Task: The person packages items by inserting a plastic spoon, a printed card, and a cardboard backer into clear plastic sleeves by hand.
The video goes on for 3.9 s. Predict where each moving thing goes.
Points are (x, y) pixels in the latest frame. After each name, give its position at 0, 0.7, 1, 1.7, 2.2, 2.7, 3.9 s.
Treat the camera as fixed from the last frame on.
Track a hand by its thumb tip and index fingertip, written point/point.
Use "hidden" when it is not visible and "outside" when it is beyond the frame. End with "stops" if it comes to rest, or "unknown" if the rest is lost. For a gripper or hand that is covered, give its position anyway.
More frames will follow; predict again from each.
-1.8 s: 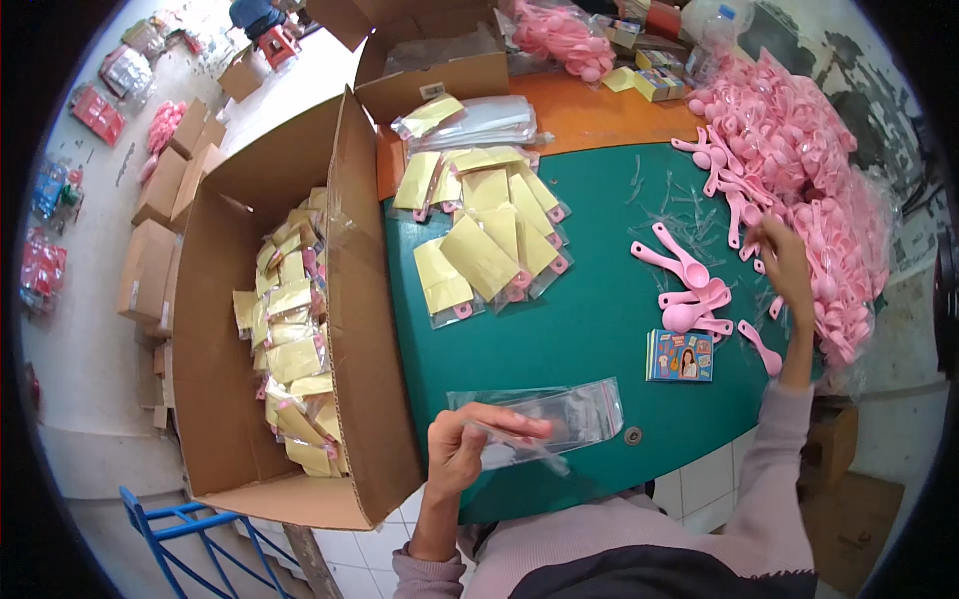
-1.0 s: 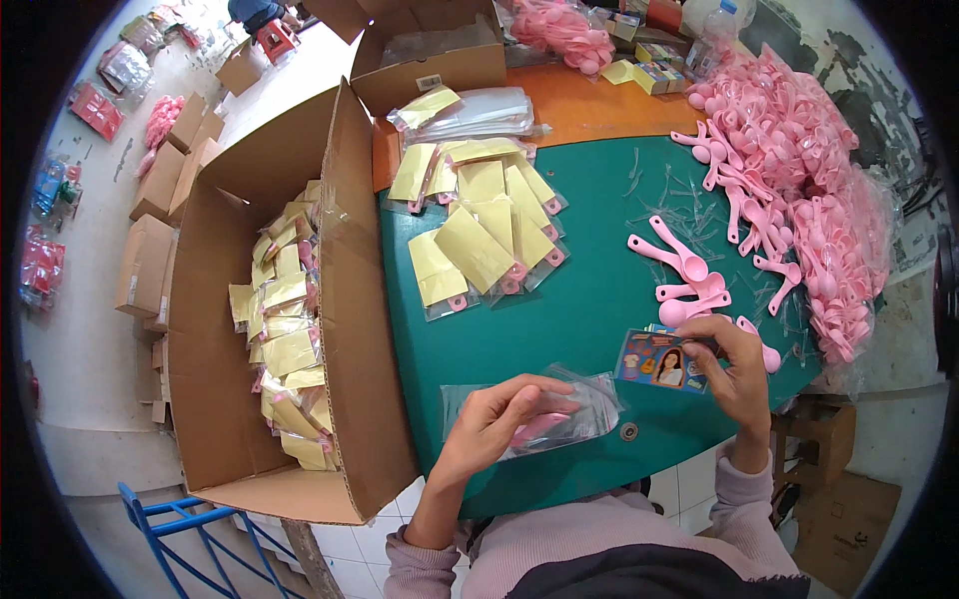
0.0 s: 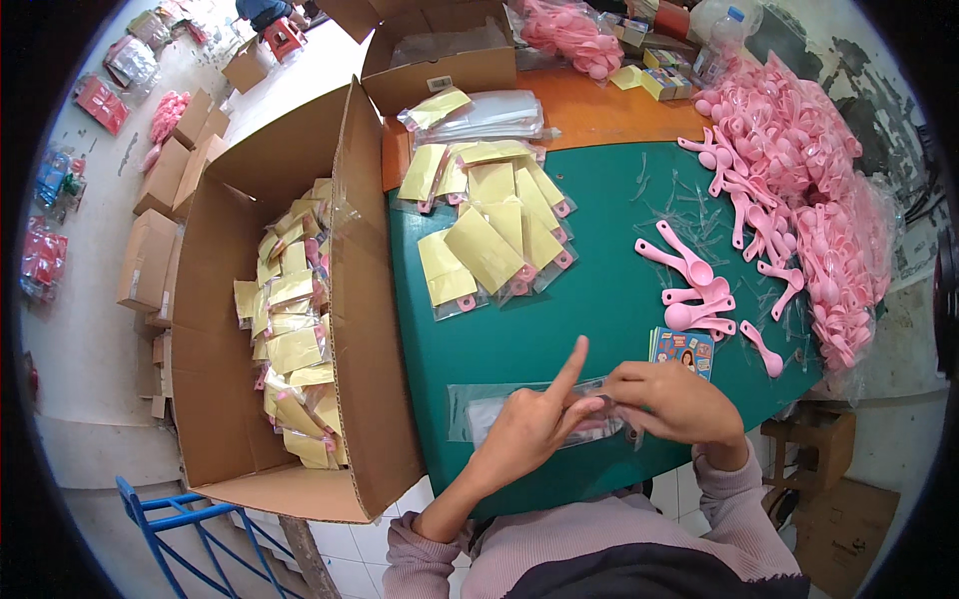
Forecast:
clear sleeve with pink spoon: (592, 410) (585, 391) (534, 350) (538, 357) (529, 371) (524, 371) (527, 379)
printed card with yellow back: (593, 395) (574, 379) (528, 343) (530, 347) (526, 359) (521, 360) (525, 372)
left hand: (596, 410)/(581, 337) (541, 402)/(519, 348) (509, 416)/(499, 377) (536, 443)/(516, 400) (521, 430)/(497, 393) (524, 435)/(532, 427) (525, 433)/(504, 410)
right hand: (614, 420)/(612, 400) (617, 392)/(622, 382) (575, 459)/(559, 416) (565, 450)/(565, 435) (574, 477)/(576, 463) (694, 343)/(690, 299) (566, 410)/(562, 390)

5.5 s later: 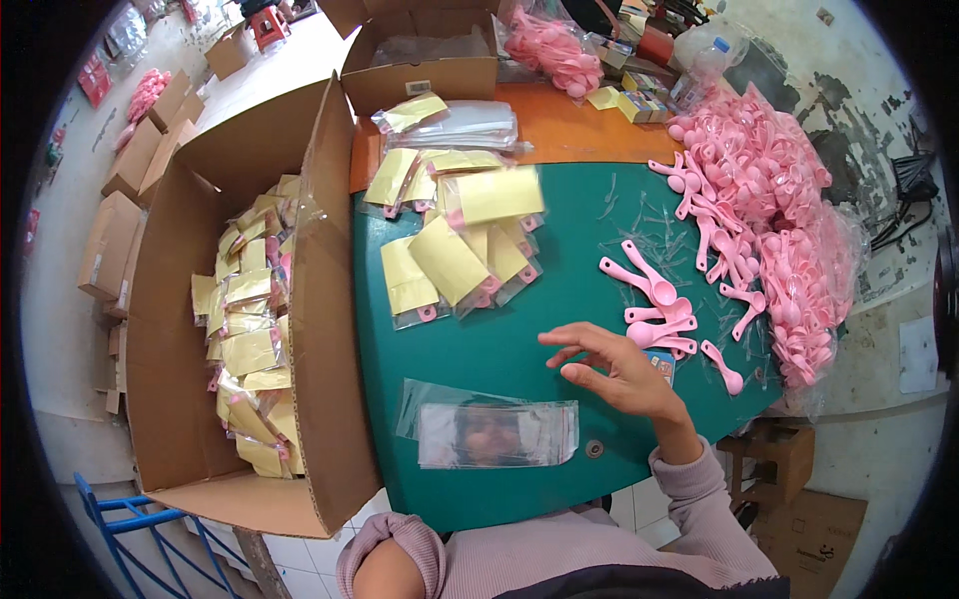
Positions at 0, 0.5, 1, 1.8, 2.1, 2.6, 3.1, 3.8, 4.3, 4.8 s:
pink plastic spoon: (649, 271) (649, 271) (646, 261) (603, 358) (579, 359) (556, 382) (498, 424) (495, 424) (509, 406) (525, 414)
clear plastic sleeve: (457, 404) (457, 404) (457, 404) (516, 392) (510, 402) (522, 406) (512, 392) (512, 390) (526, 385) (549, 397)
printed card with yellow back: (661, 365) (661, 365) (661, 365) (661, 365) (661, 365) (661, 365) (661, 365) (654, 377) (593, 359) (579, 386)
right hand: (565, 370)/(546, 340) (583, 351)/(571, 329) (647, 270)/(650, 256) (626, 339)/(624, 320) (608, 346)/(620, 319) (575, 362)/(582, 332) (593, 420)/(579, 378) (675, 378)/(689, 361) (632, 348)/(634, 336) (606, 375)/(604, 360)

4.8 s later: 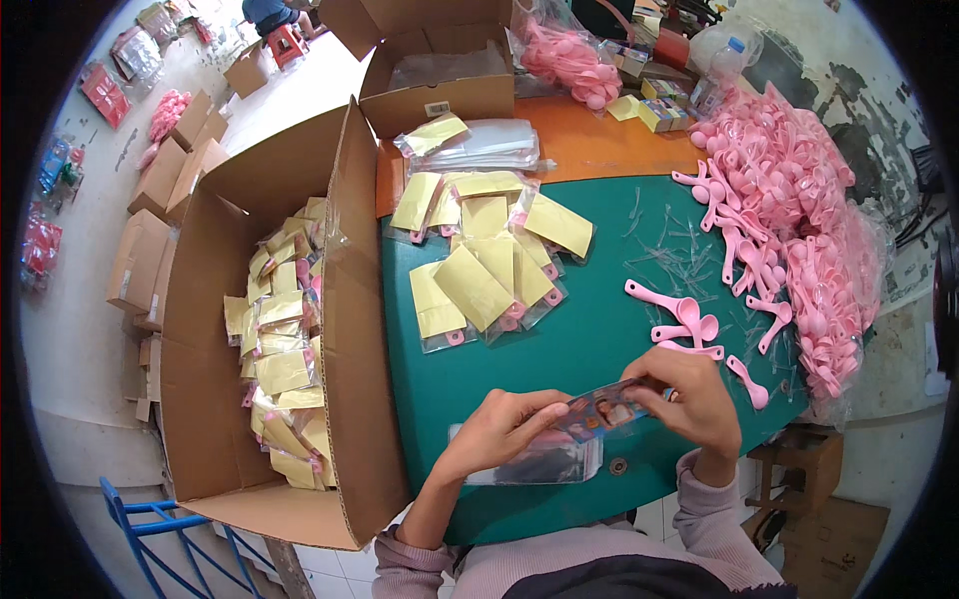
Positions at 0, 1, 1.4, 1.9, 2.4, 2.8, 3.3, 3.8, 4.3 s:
pink plastic spoon: (548, 436) (588, 374) (587, 365) (586, 365) (580, 374) (575, 381) (580, 385) (591, 388) (583, 402)
clear plastic sleeve: (572, 419) (598, 371) (578, 339) (578, 335) (574, 350) (567, 351) (568, 355) (575, 356) (567, 365)
printed card with yellow back: (599, 410) (588, 359) (583, 319) (581, 318) (576, 338) (569, 336) (568, 340) (574, 345) (566, 357)
left hand: (564, 406)/(570, 405) (548, 404)/(519, 339) (534, 425)/(524, 385) (504, 407)/(501, 370) (538, 390)/(539, 362) (546, 395)/(544, 360) (548, 397)/(564, 392) (559, 412)/(556, 399) (556, 412)/(547, 409)
right hand: (627, 400)/(625, 385) (620, 374)/(630, 361) (562, 445)/(565, 419) (538, 407)/(542, 399) (552, 423)/(557, 414) (622, 410)/(629, 401) (631, 401)/(645, 367) (597, 407)/(603, 399) (596, 396)/(602, 394)

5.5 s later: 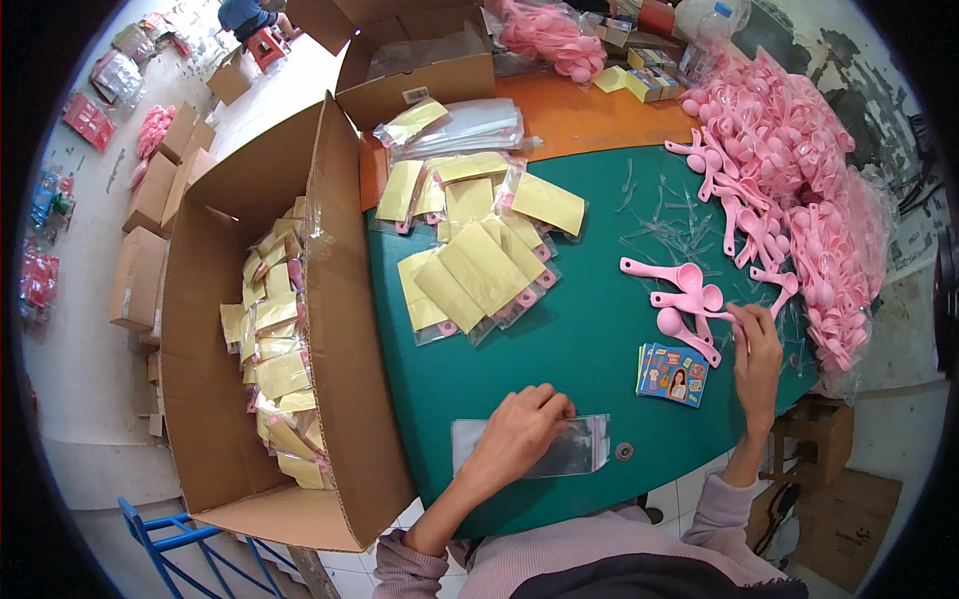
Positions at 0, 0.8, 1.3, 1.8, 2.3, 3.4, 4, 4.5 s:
pink plastic spoon: (709, 311) (639, 416) (635, 414) (642, 388) (628, 395) (624, 370) (638, 371) (615, 393)
clear plastic sleeve: (547, 445) (551, 442) (554, 439) (547, 412) (550, 412) (552, 414) (554, 414) (567, 413)
stack of clear plastic sleeves: (532, 448) (537, 446) (543, 443) (553, 446) stops
left hand: (563, 430)/(565, 408) (564, 425)/(570, 400) (562, 411)/(566, 400) (541, 389)/(534, 386) (541, 383)/(548, 369) (559, 390)/(563, 368) (566, 392)/(577, 367) (574, 400)/(585, 393)
right hand: (736, 328)/(733, 309) (659, 400)/(681, 384) (653, 400)/(672, 384) (666, 374)/(682, 362) (644, 383)/(661, 376) (667, 348)/(688, 334) (670, 354)/(695, 339) (661, 375)/(668, 347)

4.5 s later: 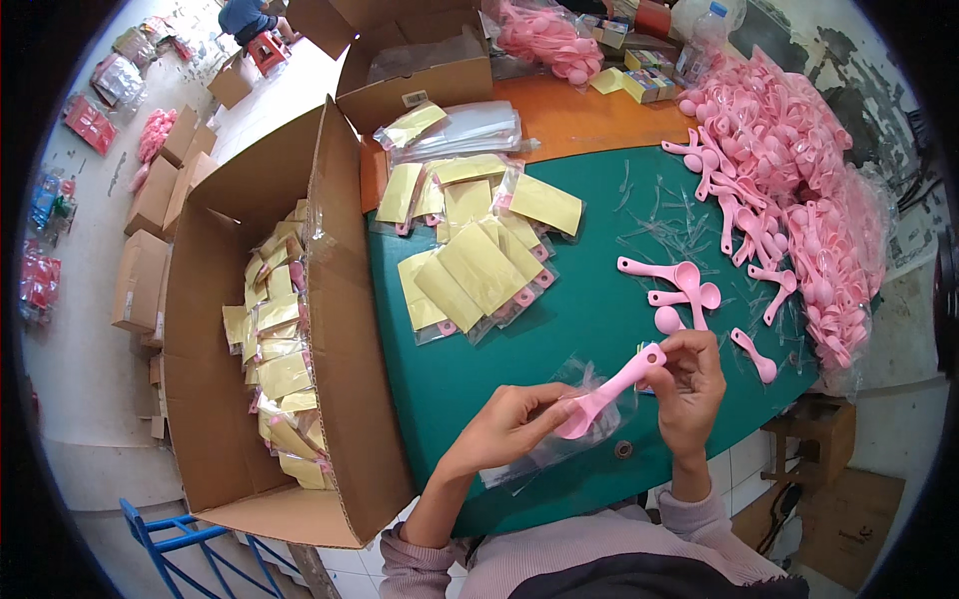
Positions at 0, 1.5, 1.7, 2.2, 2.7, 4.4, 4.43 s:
pink plastic spoon: (610, 391) (560, 432) (579, 435) (584, 430) (598, 394) (592, 365) (592, 369)
clear plastic sleeve: (563, 412) (563, 417) (588, 420) (589, 412) (601, 383) (572, 342) (575, 341)
printed card with yellow back: hidden (643, 386) (624, 410) (592, 398) (589, 374) (568, 324) (573, 324)
left hand: (571, 398)/(582, 392) (579, 383)/(597, 385) (598, 403)/(607, 390) (583, 411)/(563, 329) (549, 399)/(533, 332) (559, 407)/(576, 397) (564, 407)/(582, 396)
right hand: (656, 373)/(663, 344) (659, 379)/(645, 351) (634, 402)/(620, 379) (622, 396)/(618, 387) (630, 377)/(640, 368) (623, 388)/(628, 353) (595, 407)/(598, 381)

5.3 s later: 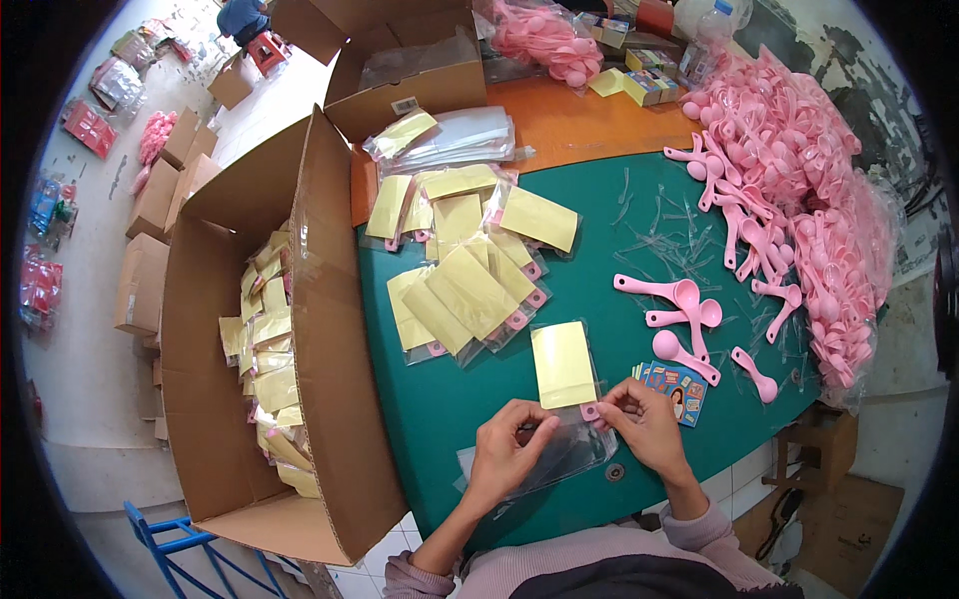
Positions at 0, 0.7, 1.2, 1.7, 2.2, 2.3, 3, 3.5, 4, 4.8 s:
pink plastic spoon: (589, 410) (588, 407) (541, 271) stops
clear plastic sleeve: (566, 373) (564, 361) (504, 250) stops
printed card with yellow back: (563, 364) (561, 350) (501, 245) stops
pink plastic spoon: (685, 356) (685, 356) (689, 358) (671, 350) (617, 406) (612, 409) (523, 462) (526, 453) (532, 463) (554, 474)
clear plastic sleeve: hidden hidden (550, 440) (535, 447) (546, 443) (548, 440) (548, 431) (552, 422) (556, 439) (574, 449)
printed card with yellow back: (679, 392) (679, 392) (679, 392) (679, 392) (679, 392) (679, 392) (679, 392) (675, 396) (607, 434) (566, 457)
left hand: (555, 424)/(548, 421) (541, 408)/(535, 368) (546, 420)/(540, 388) (546, 419)/(538, 399) (561, 430)/(563, 395) (564, 428)/(567, 395) (541, 406)/(573, 413) (547, 401)/(576, 399) (564, 414)/(580, 411) (581, 440)/(590, 407)
right hand: (599, 407)/(605, 406) (608, 407)/(606, 375) (707, 377)/(711, 358) (708, 366)/(717, 342) (649, 380)/(672, 356) (643, 383)/(667, 360) (669, 414)/(682, 382) (701, 397)/(707, 375) (660, 380)/(645, 364) (601, 440)/(600, 428)

